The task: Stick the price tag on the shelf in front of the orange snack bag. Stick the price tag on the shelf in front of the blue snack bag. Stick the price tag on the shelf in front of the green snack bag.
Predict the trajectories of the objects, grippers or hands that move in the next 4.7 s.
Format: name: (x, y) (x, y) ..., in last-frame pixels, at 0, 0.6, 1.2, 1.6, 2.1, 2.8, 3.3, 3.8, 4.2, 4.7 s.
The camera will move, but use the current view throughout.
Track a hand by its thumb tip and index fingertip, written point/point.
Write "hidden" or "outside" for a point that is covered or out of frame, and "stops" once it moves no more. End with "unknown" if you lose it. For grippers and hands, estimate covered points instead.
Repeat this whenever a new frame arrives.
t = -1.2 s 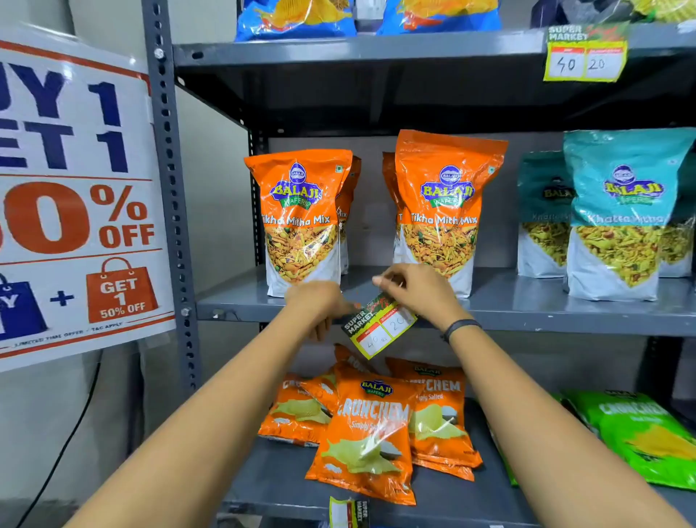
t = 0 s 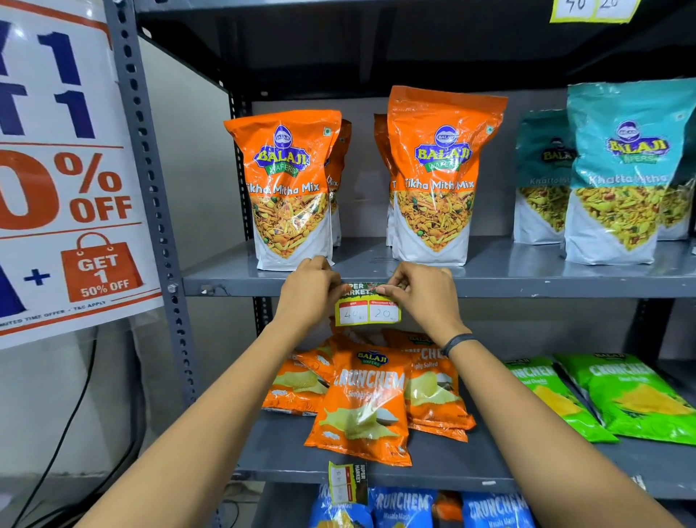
yellow supermarket price tag: hidden (638, 496) (638, 496) (638, 496) (638, 496) (638, 496) (638, 496) (646, 518) (643, 520) (634, 503)
left hand: (348, 282)/(335, 284) (368, 282)/(357, 271) outside/(692, 321) outside outside/(680, 303) outside/(680, 279) (656, 450)/(632, 445) (630, 471)/(619, 473) (618, 503)/(607, 508) (603, 492)/(602, 496)
right hand: (374, 284)/(390, 288) (415, 276)/(420, 271) outside outside outside outside outside/(692, 485) (635, 505)/(653, 516) (655, 516)/(674, 525) (654, 518)/(677, 513)

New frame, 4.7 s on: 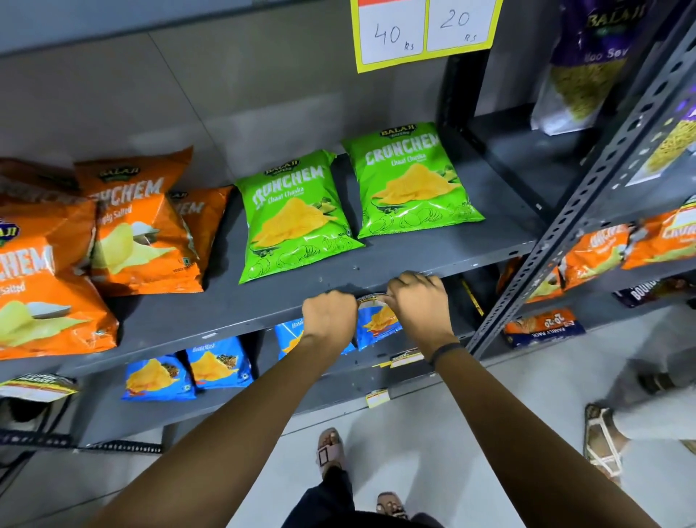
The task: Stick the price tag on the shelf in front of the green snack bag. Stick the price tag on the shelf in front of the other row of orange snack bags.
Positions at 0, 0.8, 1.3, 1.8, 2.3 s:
yellow supermarket price tag: (38, 386) (38, 386) (53, 388) (55, 406) (56, 403)
left hand: (335, 306)/(338, 307) (214, 354)/(214, 375) (21, 385)/(20, 385) (32, 375)/(35, 377) (42, 387)/(38, 387)
right hand: (382, 313)/(399, 306) (279, 325)/(289, 324) (65, 394)/(75, 389) (65, 391)/(70, 401) (87, 388)/(93, 392)

